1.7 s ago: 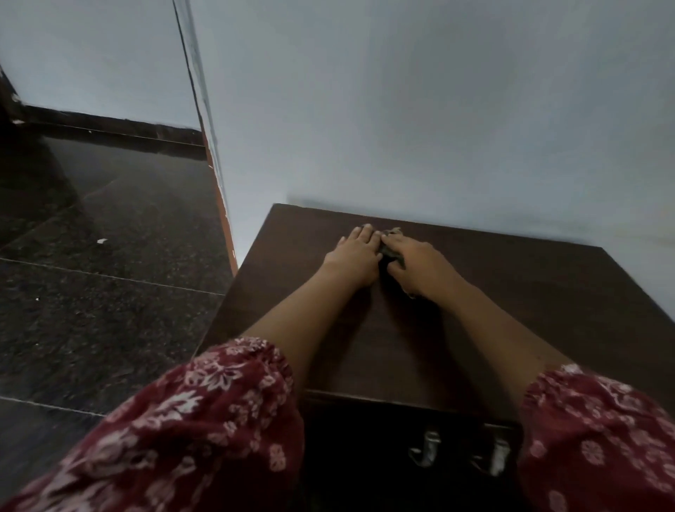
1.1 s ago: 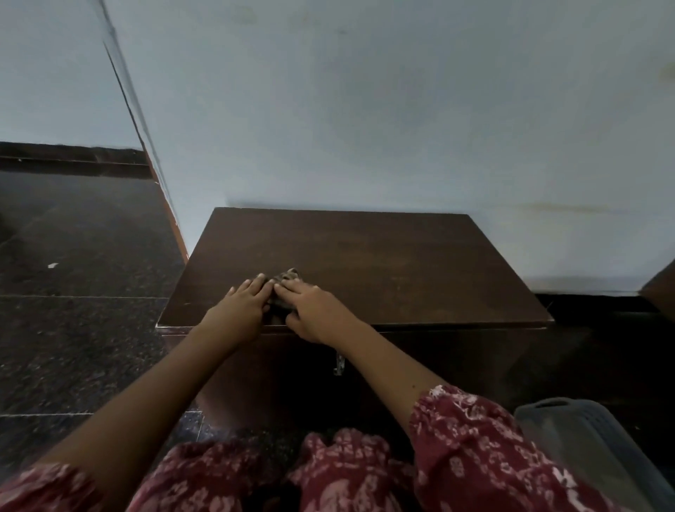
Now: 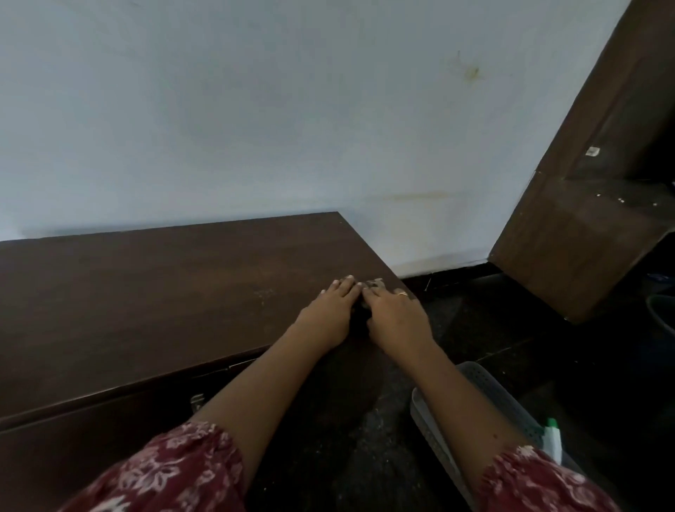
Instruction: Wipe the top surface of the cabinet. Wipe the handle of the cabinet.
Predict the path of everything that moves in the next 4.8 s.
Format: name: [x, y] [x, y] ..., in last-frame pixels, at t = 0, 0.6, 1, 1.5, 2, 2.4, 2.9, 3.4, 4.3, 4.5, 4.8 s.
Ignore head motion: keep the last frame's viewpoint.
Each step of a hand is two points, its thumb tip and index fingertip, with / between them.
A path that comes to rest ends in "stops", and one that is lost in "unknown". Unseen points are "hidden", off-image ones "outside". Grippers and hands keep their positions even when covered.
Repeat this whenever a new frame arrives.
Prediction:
green checked rag: [366, 302] [399, 406] [305, 460] [277, 446] [271, 424] [270, 430] [269, 429] [265, 431] [263, 430] [264, 433] [263, 415]
left hand: [346, 311]/[361, 274] [367, 374]/[361, 349] [297, 439]/[300, 421] [266, 422]/[261, 411] [258, 391]/[254, 397] [257, 397]/[254, 407] [255, 398]/[252, 407] [255, 401]/[250, 412] [254, 410]/[247, 415] [257, 410]/[251, 418] [254, 393]/[247, 399]
right hand: [371, 308]/[363, 280] [404, 399]/[394, 364] [313, 444]/[303, 429] [275, 411]/[280, 399] [266, 381]/[276, 373] [265, 388]/[278, 382] [263, 388]/[278, 384] [262, 394]/[276, 395] [262, 404]/[275, 401] [263, 406]/[277, 404] [260, 383]/[276, 380]

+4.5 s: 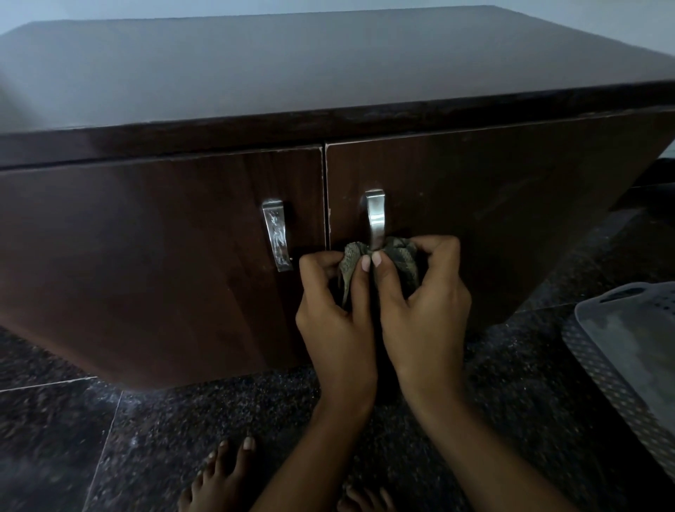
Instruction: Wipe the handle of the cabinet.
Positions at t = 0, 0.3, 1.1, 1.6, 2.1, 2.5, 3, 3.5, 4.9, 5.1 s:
green checked rag: [377, 287] [379, 254] [374, 289] [322, 309] [277, 252] [277, 257] [282, 284] [286, 292] stops
left hand: [364, 254]/[357, 256] [364, 215]/[351, 223] [359, 258]/[348, 262] [308, 270]/[292, 276] [259, 211]/[246, 228] [259, 223]/[247, 239] [264, 253]/[252, 262] [272, 266]/[260, 269] [272, 266]/[262, 272] [274, 268]/[263, 276]
right hand: [376, 247]/[401, 242] [376, 197]/[407, 192] [372, 250]/[397, 246] [316, 264]/[344, 255] [268, 202]/[298, 201] [267, 210]/[297, 211] [278, 245]/[304, 244] [284, 261]/[305, 256] [282, 260]/[303, 258] [281, 263]/[301, 261]

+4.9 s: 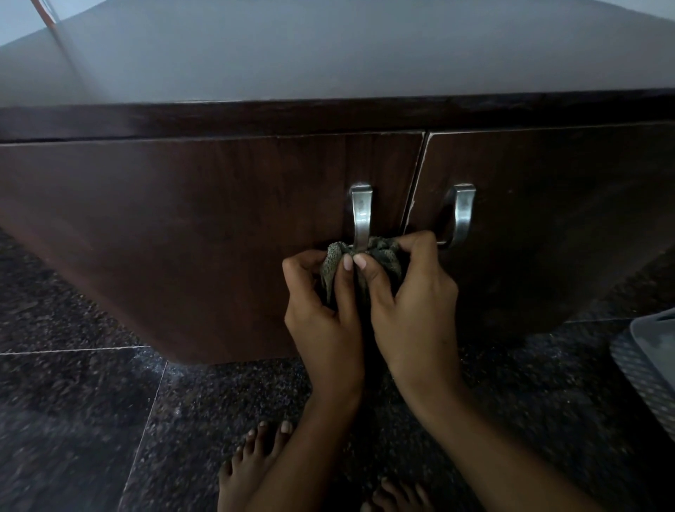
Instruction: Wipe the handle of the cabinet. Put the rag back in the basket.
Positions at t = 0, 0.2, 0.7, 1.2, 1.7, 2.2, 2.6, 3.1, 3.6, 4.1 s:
green checked rag: [362, 283] [360, 286] [382, 336] [611, 399] outside outside outside outside outside outside
left hand: [344, 254]/[341, 259] [345, 256]/[339, 263] [365, 289]/[362, 287] [565, 291]/[560, 288] outside outside outside outside outside outside
right hand: [358, 250]/[381, 248] [356, 252]/[376, 251] [401, 353]/[404, 322] outside/[582, 298] outside outside outside outside outside outside

